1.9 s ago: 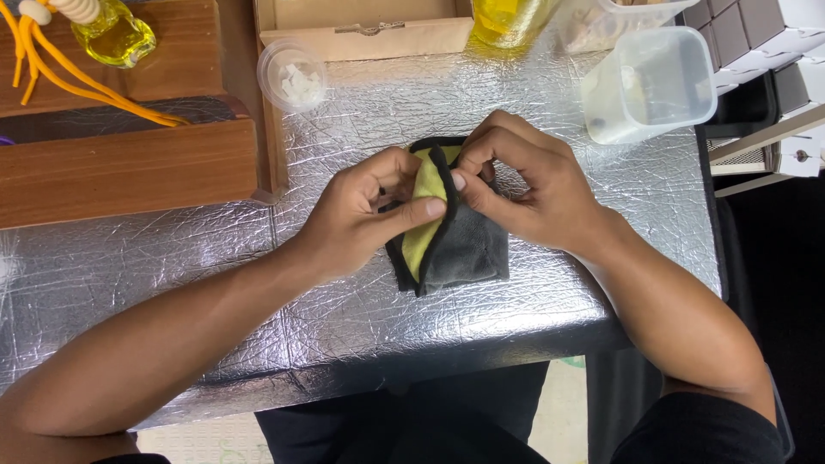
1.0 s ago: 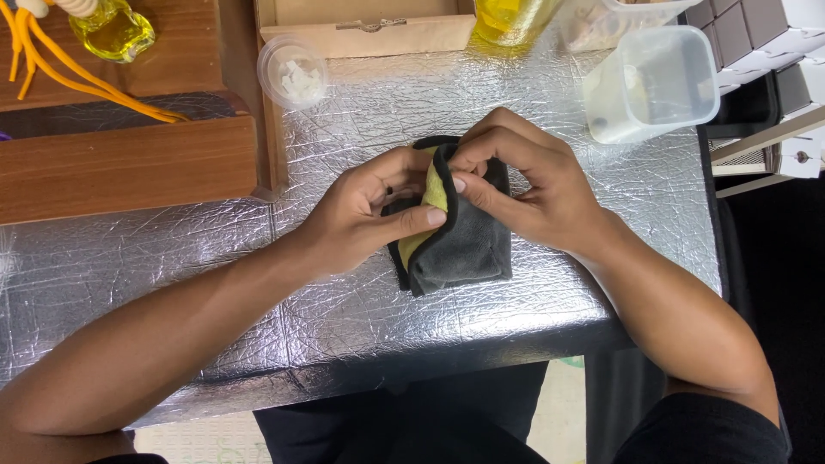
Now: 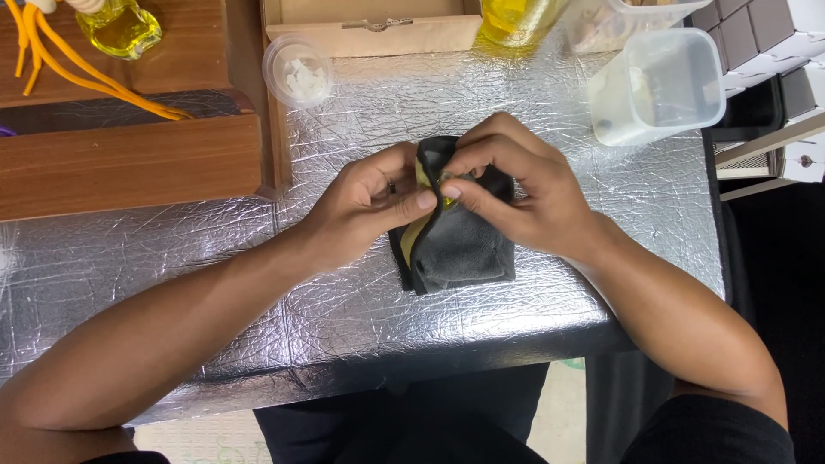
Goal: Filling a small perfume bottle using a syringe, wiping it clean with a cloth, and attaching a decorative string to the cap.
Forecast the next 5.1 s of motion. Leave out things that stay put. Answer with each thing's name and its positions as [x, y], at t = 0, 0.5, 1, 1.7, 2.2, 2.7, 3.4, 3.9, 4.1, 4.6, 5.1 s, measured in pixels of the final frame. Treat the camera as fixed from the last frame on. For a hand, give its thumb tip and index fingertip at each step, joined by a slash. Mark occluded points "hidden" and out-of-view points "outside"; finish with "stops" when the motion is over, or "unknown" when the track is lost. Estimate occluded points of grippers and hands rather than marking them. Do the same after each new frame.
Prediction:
small glass bottle of yellow perfume: [447, 193] [446, 196] [445, 195] [449, 198] [445, 207] [448, 201] [450, 201] [448, 186] [452, 177] [453, 183] [457, 184]
left hand: [434, 200]/[446, 178] [434, 209]/[444, 179] [427, 185]/[450, 174] [434, 209]/[447, 216] [427, 201]/[426, 226] [429, 195]/[457, 181] [434, 203]/[448, 179] [426, 187]/[434, 165] [430, 193]/[432, 168] [430, 196]/[440, 175] [434, 209]/[448, 176]
right hand: [444, 193]/[444, 170] [449, 199]/[449, 177] [449, 185]/[457, 170] [439, 211]/[452, 186] [435, 221]/[449, 194] [440, 211]/[451, 185] [460, 194]/[444, 175] [464, 175]/[445, 157] [473, 167]/[458, 152] [474, 175]/[459, 160] [475, 187]/[463, 170]

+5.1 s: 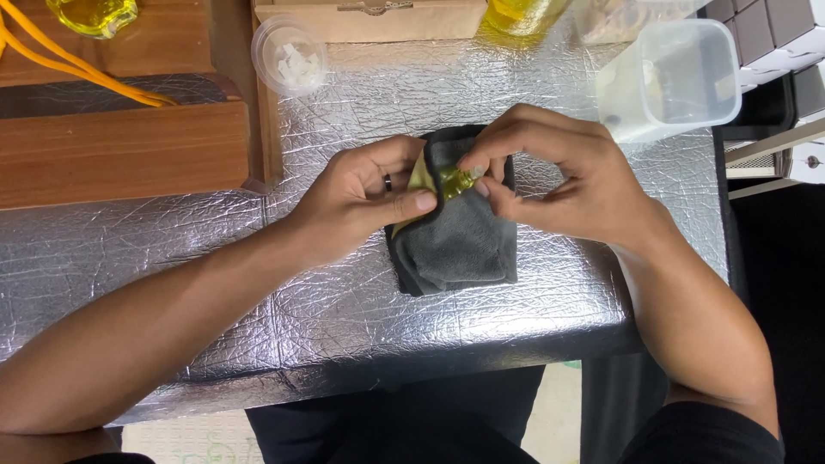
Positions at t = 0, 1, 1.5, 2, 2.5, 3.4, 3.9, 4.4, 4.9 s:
small glass bottle of yellow perfume: [458, 180] [451, 198] [456, 205] [454, 185] [455, 192] [448, 195] [454, 191] [452, 181] [460, 178]
left hand: [433, 206]/[448, 171] [432, 196]/[457, 169] [436, 200]/[451, 186] [435, 197]/[456, 172] [438, 226]/[456, 178] [426, 186]/[448, 168] [429, 191]/[447, 185] [436, 213]/[438, 171] [439, 224]/[430, 159]
right hand: [477, 184]/[464, 166] [452, 217]/[459, 189] [448, 210]/[463, 197] [461, 194]/[465, 175] [471, 203]/[465, 174] [470, 186]/[452, 163] [478, 174]/[459, 160] [487, 167]/[461, 169] [472, 191]/[455, 163]

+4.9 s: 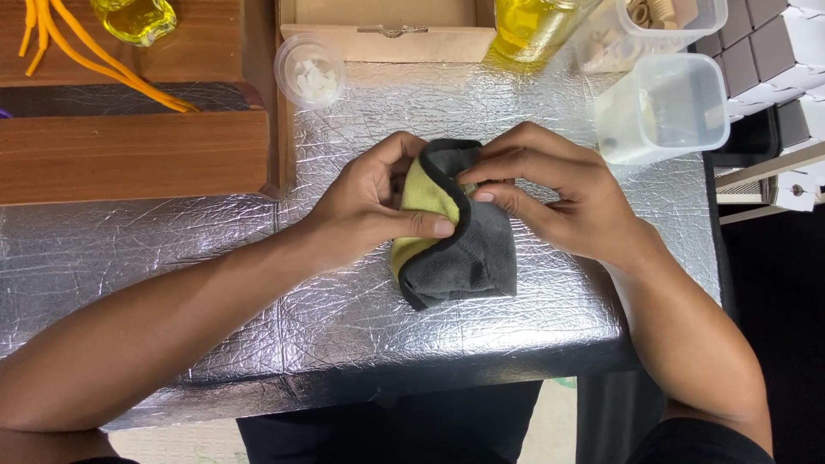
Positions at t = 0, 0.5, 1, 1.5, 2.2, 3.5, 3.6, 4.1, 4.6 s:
small glass bottle of yellow perfume: [469, 191] [456, 190] [455, 198] [457, 196] [452, 201] [459, 208] stops
left hand: [447, 234]/[439, 173] [446, 222]/[455, 180] [442, 211]/[451, 186] [438, 192]/[452, 183] [435, 199]/[451, 182] [435, 208]/[451, 192] [436, 212]/[452, 190] [436, 216]/[454, 186] [443, 225]/[453, 184]
right hand: [479, 203]/[464, 177] [481, 190]/[464, 166] [476, 196]/[460, 171] [474, 195]/[459, 171] [472, 199]/[461, 174] [482, 202]/[474, 185] [481, 205]/[470, 191] [473, 220]/[465, 200] [468, 223]/[471, 205]

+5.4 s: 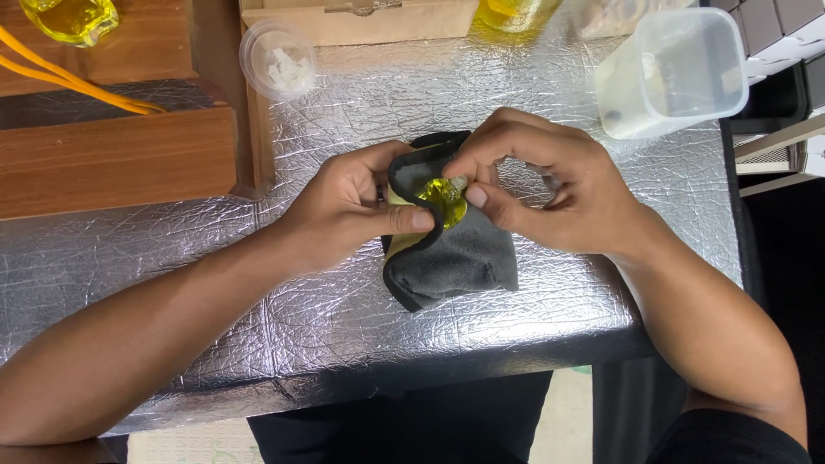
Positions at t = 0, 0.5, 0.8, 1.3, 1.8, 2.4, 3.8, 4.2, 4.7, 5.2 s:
small glass bottle of yellow perfume: [443, 200] [438, 193] [434, 183] [427, 183] [427, 183] [442, 189] [420, 188] [421, 193] [442, 201] [428, 190]
left hand: [429, 225]/[435, 185] [429, 234]/[434, 181] [425, 209]/[435, 187] [432, 216]/[430, 187] [433, 214]/[436, 194] [430, 211]/[437, 180] [438, 222]/[444, 172] [438, 227]/[436, 182] [424, 199]/[439, 171] [430, 208]/[443, 184]
right hand: [469, 191]/[453, 171] [466, 178]/[452, 160] [463, 187]/[455, 162] [458, 192]/[445, 165] [454, 198]/[442, 168] [472, 187]/[460, 162] [441, 193]/[449, 181] [447, 200]/[428, 171] [452, 189]/[461, 183] [440, 190]/[458, 184]

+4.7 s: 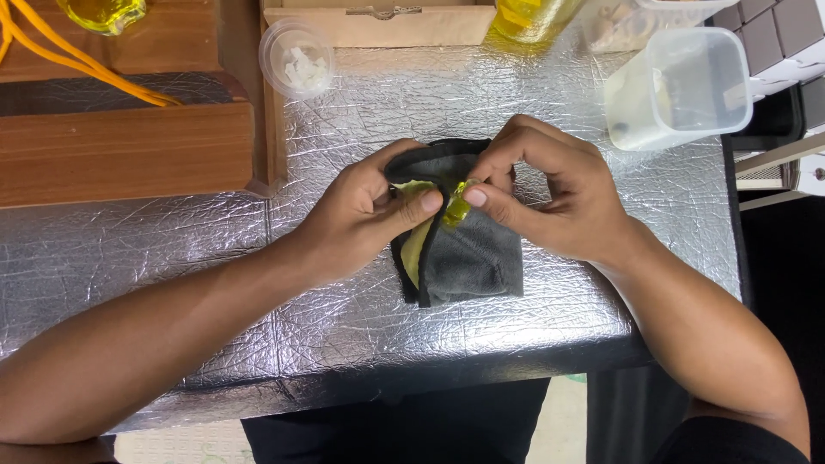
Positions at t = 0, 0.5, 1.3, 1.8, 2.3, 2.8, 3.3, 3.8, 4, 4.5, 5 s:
grey and yellow cloth: [459, 235] [463, 235] [460, 235] [466, 243] [464, 230] [463, 219] [459, 210] [466, 217] [466, 217] [454, 217] [469, 230]
small glass bottle of yellow perfume: [458, 204] [444, 192] [452, 201] [446, 199] [469, 187] [504, 96] [488, 95] [496, 88] stops
left hand: [439, 201]/[453, 174] [444, 211]/[456, 188] [440, 204]/[454, 178] [453, 240]/[461, 201] [447, 219]/[458, 187] [442, 210]/[444, 129] [458, 304]/[466, 307] [459, 303]/[449, 298] [458, 315]/[443, 304] [429, 318]/[408, 314] [461, 283]/[460, 239]
right hand: [468, 193]/[477, 187] [456, 193]/[474, 188] [467, 191]/[461, 169] [454, 212]/[463, 193] [478, 160]/[499, 168] [514, 75]/[537, 87] [494, 77]/[518, 78] [514, 77]/[538, 68] [496, 221]/[510, 221] [530, 288]/[524, 279] [501, 248]/[490, 220]

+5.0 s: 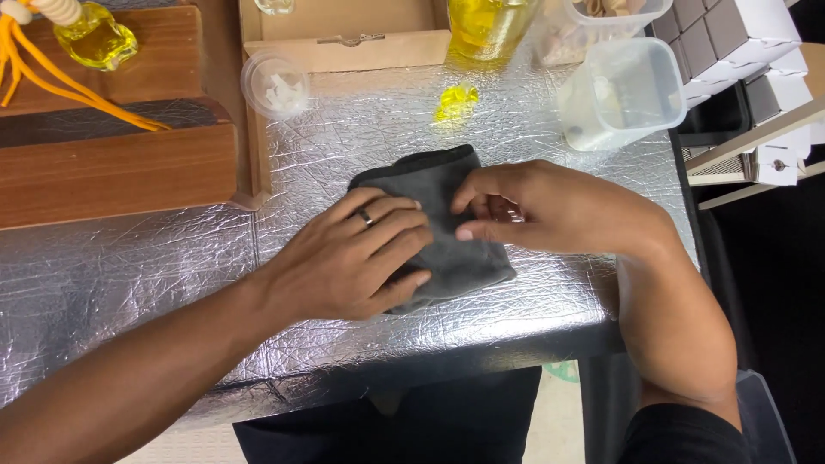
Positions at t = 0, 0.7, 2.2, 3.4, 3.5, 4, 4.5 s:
grey and yellow cloth: [436, 227] [384, 185] [247, 299] [78, 302] stops
small glass bottle of yellow perfume: [456, 99] [456, 99] [456, 99] [419, 87] stops
left hand: [432, 277]/[430, 237] [387, 233]/[429, 191] [267, 359]/[267, 272] [421, 175]/[425, 169] [416, 175]/[422, 171] [416, 177]/[426, 168] [415, 177]/[426, 165]
right hand: [468, 244]/[459, 220] [433, 208]/[420, 174] [252, 340]/[271, 294] [432, 103]/[426, 77] [431, 100]/[417, 70] [488, 56]/[488, 35] outside

